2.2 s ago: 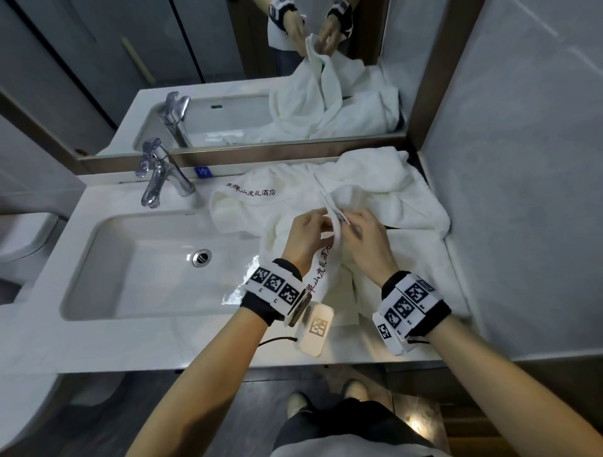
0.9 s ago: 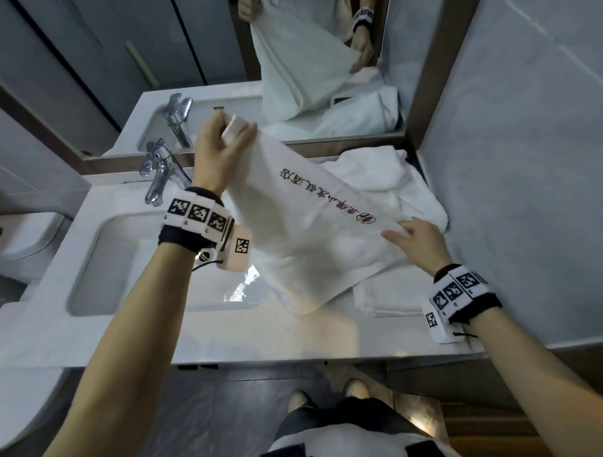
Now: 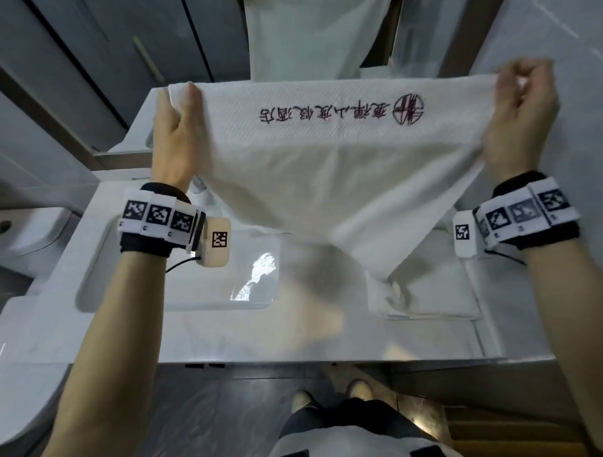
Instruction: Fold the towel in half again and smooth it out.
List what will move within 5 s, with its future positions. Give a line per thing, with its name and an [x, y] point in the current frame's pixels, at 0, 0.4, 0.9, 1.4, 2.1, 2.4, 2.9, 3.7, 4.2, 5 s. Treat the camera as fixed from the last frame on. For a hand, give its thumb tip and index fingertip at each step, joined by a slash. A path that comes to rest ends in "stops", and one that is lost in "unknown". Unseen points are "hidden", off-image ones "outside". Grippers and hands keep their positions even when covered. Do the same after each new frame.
white towel with red lettering: [334, 165] [357, 176] [353, 238] [358, 242] [361, 244] [357, 243] [358, 247] [362, 253] [356, 238] [351, 206]
left hand: [190, 84]/[197, 103] [207, 88]/[200, 103] [261, 179]/[257, 182] [278, 214]/[281, 226] [277, 240]/[284, 249] [276, 241]/[273, 250] [273, 265]/[271, 269] [263, 308]/[279, 294] [246, 250]/[252, 259] [267, 189]/[266, 199]
right hand: [509, 71]/[502, 73] [554, 39]/[551, 43] [436, 157]/[428, 155] [421, 190]/[423, 200] [428, 234]/[427, 238] [437, 234]/[439, 245] [447, 267]/[442, 270] [470, 325]/[442, 306] [453, 253]/[460, 259] [428, 161]/[432, 168]

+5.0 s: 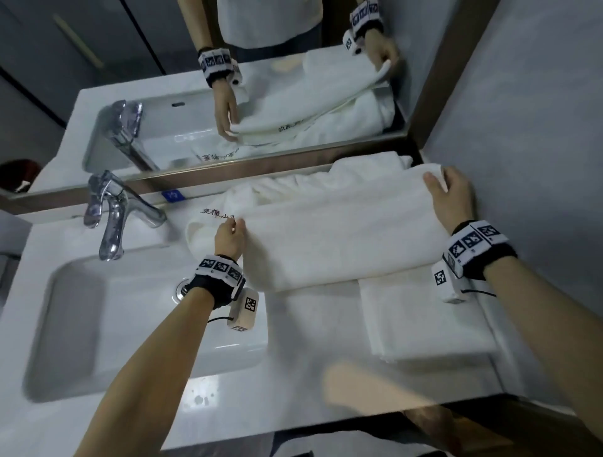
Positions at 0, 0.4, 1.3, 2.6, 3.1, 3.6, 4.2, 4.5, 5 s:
white towel with red lettering: [341, 234] [345, 234] [336, 289] [352, 315] [353, 301] [354, 300] [359, 299] [357, 300] [352, 297]
left hand: [239, 220]/[240, 234] [261, 219]/[255, 231] [210, 289]/[217, 289] [251, 311]/[245, 309] [257, 327]/[251, 339] [261, 329]/[249, 344] [262, 330]/[264, 335] [261, 334]/[244, 321] [346, 298]/[335, 267]
right hand: [427, 174]/[432, 182] [415, 177]/[421, 181] [431, 221]/[431, 225] [446, 297]/[448, 295] [469, 303]/[466, 294] [460, 301]/[460, 298] [460, 302]/[453, 301] [454, 310]/[467, 296] [346, 296]/[342, 262]

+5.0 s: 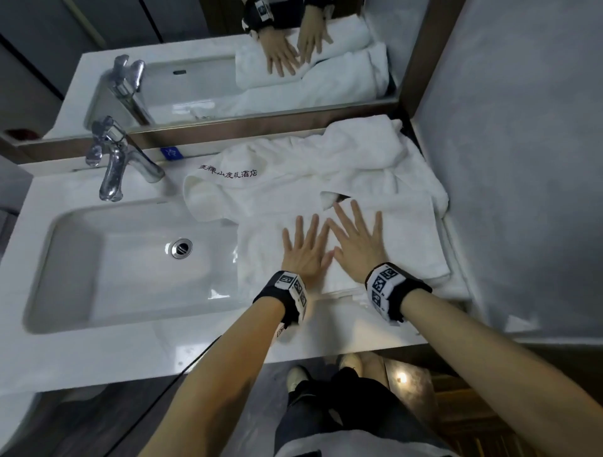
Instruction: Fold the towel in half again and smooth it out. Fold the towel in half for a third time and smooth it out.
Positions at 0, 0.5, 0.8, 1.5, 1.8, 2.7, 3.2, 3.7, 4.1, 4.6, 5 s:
white towel with red lettering: [337, 247] [337, 247] [338, 246] [346, 240] [311, 242] [280, 248] [283, 248] [362, 236] [409, 254] [402, 253] [402, 254]
left hand: [331, 248]/[323, 220] [286, 250]/[261, 223] [263, 255]/[240, 253] [346, 288]/[332, 219] [291, 249]/[272, 215] [246, 243]/[257, 267] [253, 249]/[243, 255] [314, 223]/[308, 236] [371, 248]/[354, 252] [399, 246]/[386, 211] [399, 246]/[387, 213]
right hand: [332, 246]/[330, 214] [386, 234]/[392, 203] [417, 235]/[435, 224] [377, 230]/[375, 213] [338, 224]/[338, 211] [274, 245]/[276, 229] [294, 260]/[301, 229] [399, 225]/[404, 214] [452, 242]/[464, 220] [417, 236]/[424, 207] [415, 235]/[420, 206]

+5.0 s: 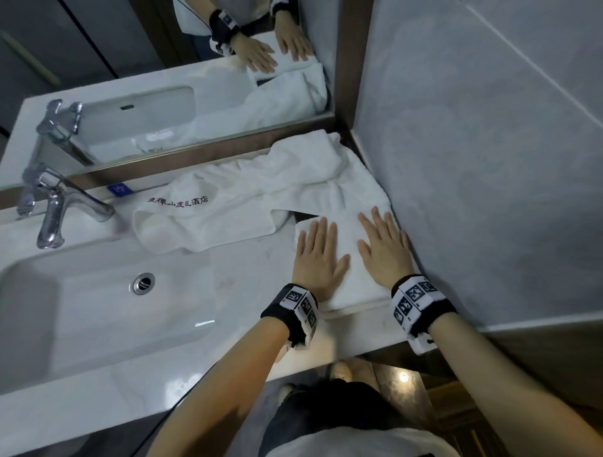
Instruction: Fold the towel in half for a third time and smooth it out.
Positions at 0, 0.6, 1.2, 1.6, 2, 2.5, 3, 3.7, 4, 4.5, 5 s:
white towel with red lettering: [264, 188] [256, 187] [248, 179] [265, 178] [270, 181] [258, 189] [251, 199] [253, 206] [251, 193] [245, 168] [269, 141]
left hand: [346, 255]/[333, 224] [215, 225]/[208, 204] [211, 195]/[213, 184] [178, 161]/[181, 168] [212, 191]/[222, 176] [230, 192]/[241, 195] [198, 166]/[220, 164] [207, 172]/[225, 171] [222, 177]/[217, 177] [219, 201]/[218, 195] [191, 200]/[193, 200]
right hand: [361, 241]/[362, 213] [349, 197]/[368, 179] [306, 128]/[329, 125] [349, 127]/[359, 131] [319, 152]/[304, 154] [270, 166]/[281, 162] [210, 165]/[222, 157] [213, 160]/[224, 149] [208, 137]/[218, 137] [211, 86]/[220, 86] [268, 7]/[274, 9]

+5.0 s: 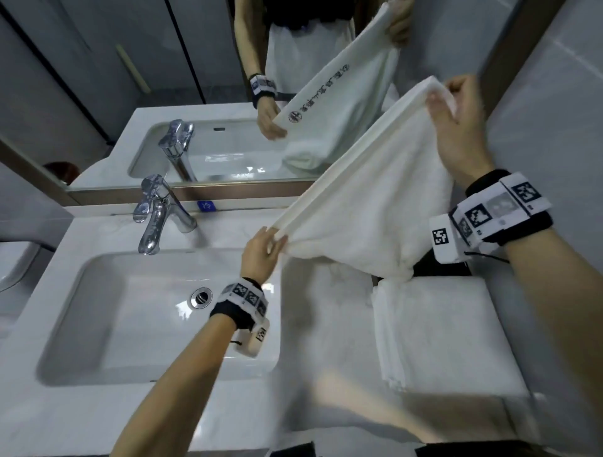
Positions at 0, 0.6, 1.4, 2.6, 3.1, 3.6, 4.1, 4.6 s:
white towel with red lettering: [377, 198] [367, 211] [377, 241] [357, 246] [339, 239] [331, 249] [333, 247] [299, 217]
left hand: [284, 236]/[283, 236] [260, 208]/[243, 220] [387, 200]/[384, 188] [317, 241]/[310, 235] [275, 209]/[271, 208] [297, 192]/[297, 190] [304, 203]/[302, 208] [255, 137]/[262, 140]
right hand: [433, 90]/[441, 93] [467, 132]/[471, 135] [420, 183]/[426, 178] [386, 196]/[386, 196] [384, 189]/[385, 188] [304, 200]/[308, 201] [309, 192]/[310, 196] [332, 225]/[337, 224]

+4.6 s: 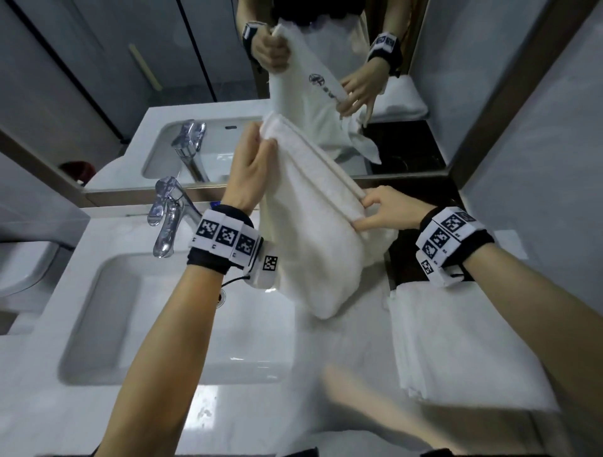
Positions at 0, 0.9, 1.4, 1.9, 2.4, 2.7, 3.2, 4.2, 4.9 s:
white towel with red lettering: [316, 221] [307, 238] [305, 248] [298, 244] [312, 224] [352, 203] [412, 222] [367, 225] [409, 212]
left hand: [270, 140]/[278, 142] [238, 161]/[240, 165] [235, 184]/[234, 179] [217, 179]/[226, 182] [205, 171]/[208, 166] [206, 145]/[218, 152] [197, 162]/[212, 171] [235, 174]/[243, 175] [202, 133]/[213, 147]
right hand: [349, 229]/[354, 227] [385, 272]/[395, 262] [382, 270]/[386, 264] [362, 242]/[371, 242] [399, 190]/[406, 194] [471, 163]/[471, 155] outside [504, 145]/[502, 152] outside

